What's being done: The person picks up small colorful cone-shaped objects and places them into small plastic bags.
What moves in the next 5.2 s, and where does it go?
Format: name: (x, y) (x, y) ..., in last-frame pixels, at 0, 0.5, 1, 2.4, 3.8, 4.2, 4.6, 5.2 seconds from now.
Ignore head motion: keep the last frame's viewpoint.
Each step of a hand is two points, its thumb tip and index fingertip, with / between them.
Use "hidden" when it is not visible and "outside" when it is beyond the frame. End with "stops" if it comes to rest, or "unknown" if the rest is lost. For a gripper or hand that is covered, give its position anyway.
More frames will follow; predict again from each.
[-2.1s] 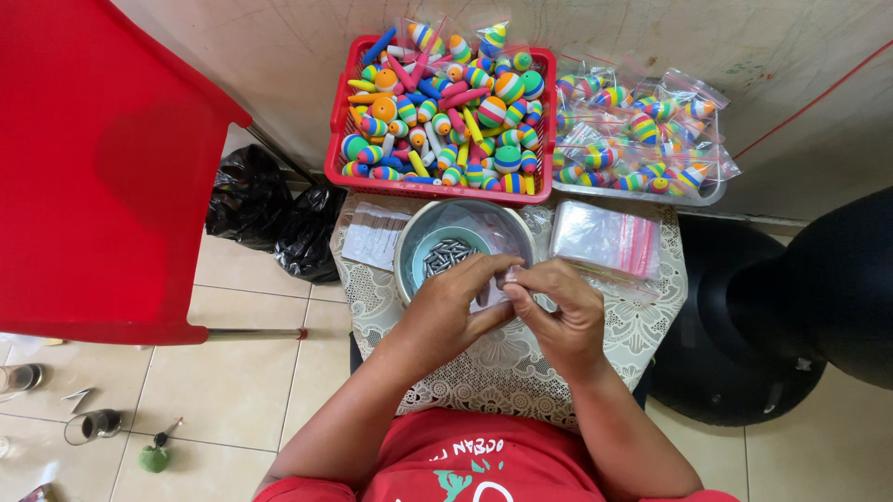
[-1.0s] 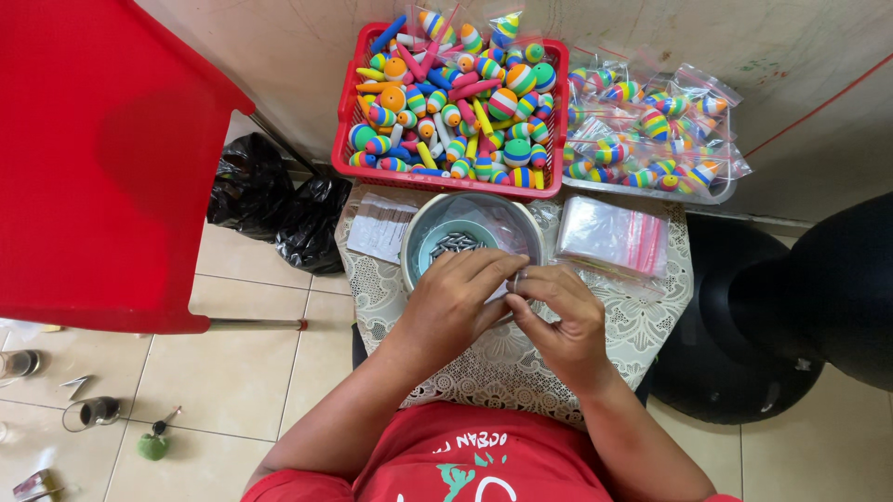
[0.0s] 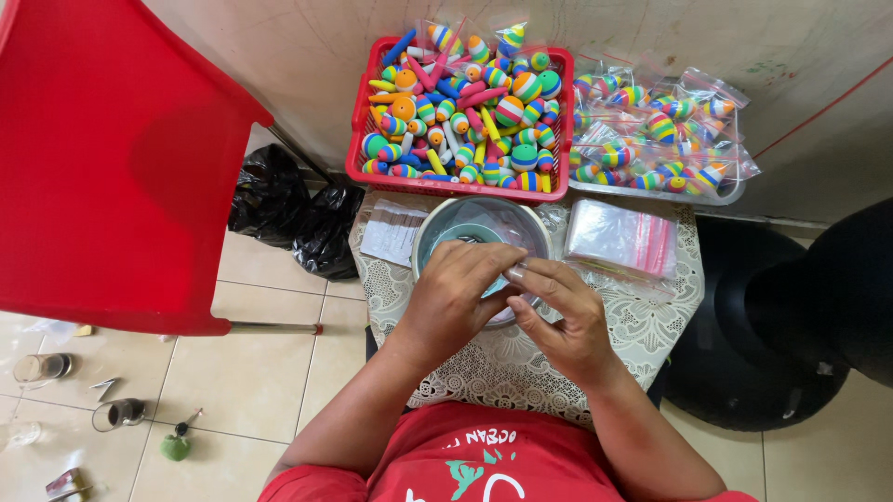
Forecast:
small clear zip bag: (511, 275) (510, 271) (460, 245) (496, 269) (515, 264) (518, 268) (518, 265) (527, 270)
rainbow striped cone float with orange tip: (485, 267) (485, 267) (485, 267) (515, 257) (485, 257) (492, 270) (495, 264) (508, 269)
left hand: (524, 288)/(525, 254) (521, 287)/(521, 255) (455, 237)/(471, 229) (525, 281)/(513, 235) (504, 266)/(497, 230) (518, 280)/(509, 259) (505, 270)/(501, 254) (506, 262)/(505, 245)
right hand: (513, 296)/(506, 273) (512, 290)/(506, 269) (504, 272)/(507, 255) (531, 268)/(532, 250) (538, 275)/(530, 281) (532, 279)/(526, 271) (534, 276)/(535, 269) (549, 273)/(542, 266)

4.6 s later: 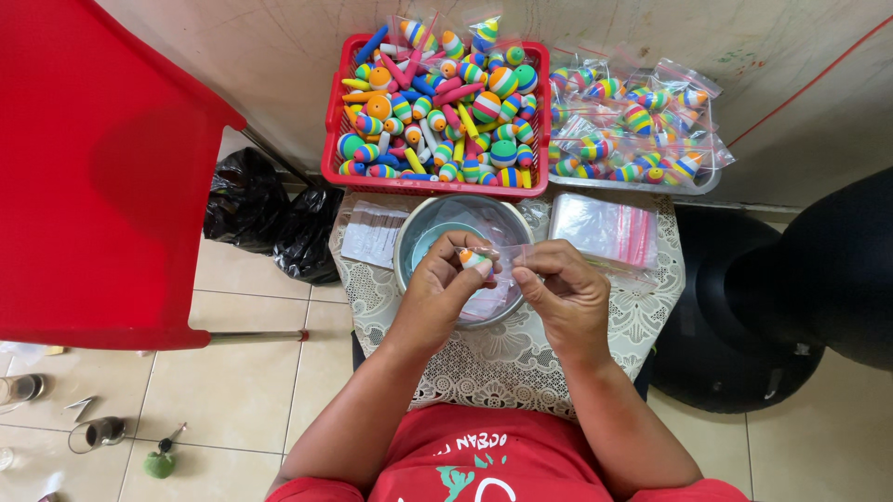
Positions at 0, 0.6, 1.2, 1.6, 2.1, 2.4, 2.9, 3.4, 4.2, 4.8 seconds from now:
small clear zip bag: (500, 261) (509, 265) (514, 265) (516, 272) (514, 277) (509, 276) (503, 274) (497, 273) (487, 270) (496, 261)
rainbow striped cone float with orange tip: (476, 261) (489, 265) (485, 266) (508, 278) hidden hidden hidden (474, 276) hidden hidden
left hand: (487, 266)/(482, 250) (487, 258)/(486, 241) (509, 274)/(502, 258) (506, 269)/(492, 235) (518, 273)/(513, 274) (514, 270)/(510, 273) (505, 266)/(500, 268) (506, 269)/(497, 271) (486, 255)/(483, 261) (499, 255)/(491, 259)
right hand: (515, 271)/(516, 264) (531, 267)/(523, 260) (530, 270)/(543, 249) (525, 268)/(527, 262) (520, 273)/(522, 268) (516, 273)/(516, 269) (505, 274)/(506, 272) (502, 276)/(505, 275) (499, 282)/(503, 284) (500, 274)/(504, 277)

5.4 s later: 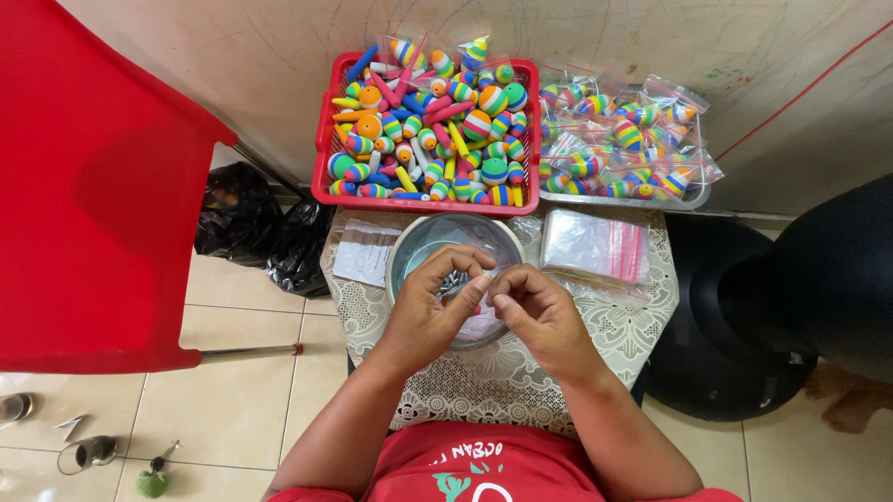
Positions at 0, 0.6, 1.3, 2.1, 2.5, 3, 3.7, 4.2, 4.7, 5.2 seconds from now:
small clear zip bag: (486, 284) (479, 285) (480, 288) (527, 278) (653, 209) (679, 87) (636, 90) (635, 87) (618, 99) (636, 101)
rainbow striped cone float with orange tip: hidden (464, 300) (463, 292) (514, 279) (638, 211) (671, 91) (628, 95) hidden hidden hidden
left hand: (487, 275)/(479, 281) (477, 267)/(470, 276) (471, 273)/(466, 280) (487, 304)/(469, 260) (448, 289)/(450, 286) (446, 299)/(462, 312) (460, 295)/(471, 302) stops
right hand: (495, 296)/(496, 298) (494, 300)/(495, 302) (505, 297)/(504, 291) (533, 278)/(529, 275) (665, 212)/(666, 217) (701, 86)/(690, 81) (650, 78)/(640, 82) (649, 79)/(649, 63) (622, 112)/(630, 116) (627, 118)/(634, 126)

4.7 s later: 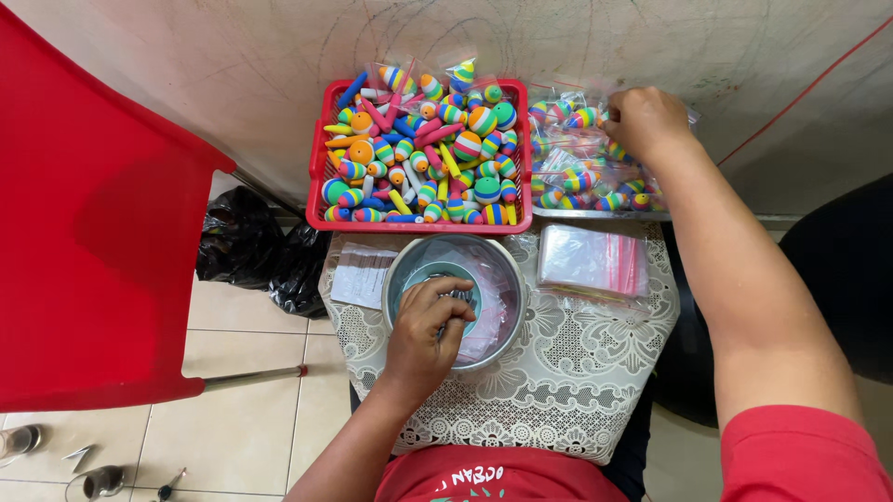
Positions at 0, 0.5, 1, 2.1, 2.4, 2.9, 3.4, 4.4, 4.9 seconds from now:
small clear zip bag: (608, 112) (628, 113) (651, 115) stops
left hand: (458, 315)/(469, 321) (455, 313)/(467, 321) (458, 308)/(470, 299) (390, 231)/(391, 227) (439, 290)/(440, 286) (445, 296)/(445, 291) (461, 310)/(451, 303) (464, 309)/(456, 305) outside
right hand: (613, 124)/(622, 128) (617, 132)/(624, 140) (544, 284)/(543, 292) (557, 282)/(555, 286) (563, 245)/(565, 238) (573, 269)/(572, 267) (561, 275)/(560, 278) (545, 251)/(545, 255) (507, 218)/(506, 217)

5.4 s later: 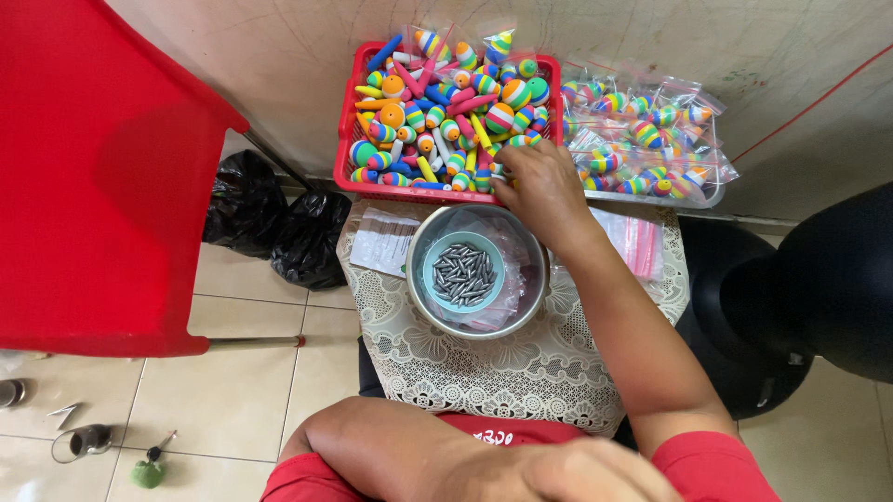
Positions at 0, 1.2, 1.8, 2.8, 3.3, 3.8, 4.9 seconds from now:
rainbow striped cone float with red band: hidden hidden (440, 140) (488, 272) stops
left hand: outside (492, 287)/(487, 289) (487, 287)/(485, 285) (457, 268)/(453, 248) (485, 265)/(477, 239) (505, 236)/(496, 225) (503, 261)/(503, 264)
right hand: (495, 187)/(503, 170) (426, 145)/(435, 141) (446, 148)/(448, 133) (573, 250)/(569, 240) (557, 271)/(555, 262) (538, 267)/(538, 256) (552, 255)/(555, 221)

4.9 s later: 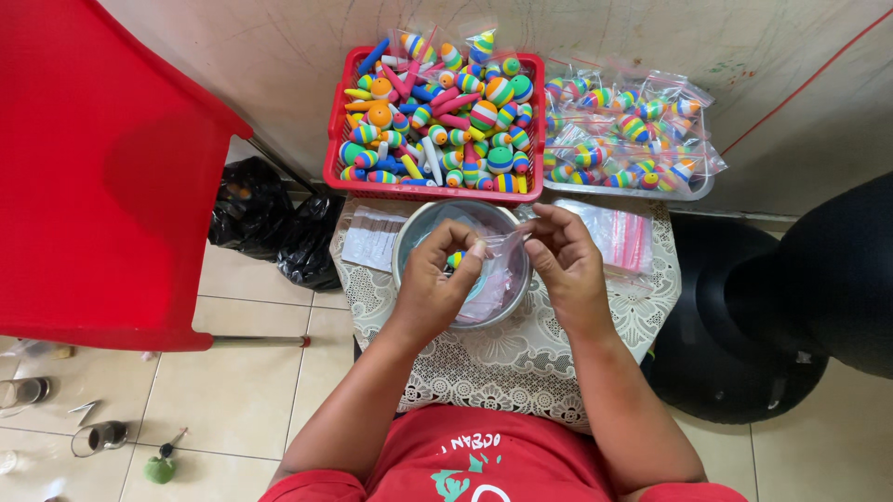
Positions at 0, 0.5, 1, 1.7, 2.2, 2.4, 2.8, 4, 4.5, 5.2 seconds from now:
small clear zip bag: (502, 244) (501, 255) (511, 272) (511, 270) (497, 269) (489, 268) (506, 269) stops
left hand: (478, 249)/(478, 252) (492, 262)/(480, 242) (505, 268)/(502, 264) (497, 269)/(494, 270) (481, 258)/(485, 263) (471, 255)/(474, 258) (486, 265)/(483, 260) (531, 300)/(521, 260) (518, 286)/(505, 252) (516, 288)/(512, 252)
right hand: (528, 243)/(532, 210) (531, 259)/(527, 257) (511, 271)/(517, 258) (520, 251)/(516, 254) (506, 282)/(501, 253) (504, 279)/(503, 272) (523, 266)/(519, 254) (521, 256)/(527, 295) (568, 261)/(552, 244) (520, 276)/(529, 260)

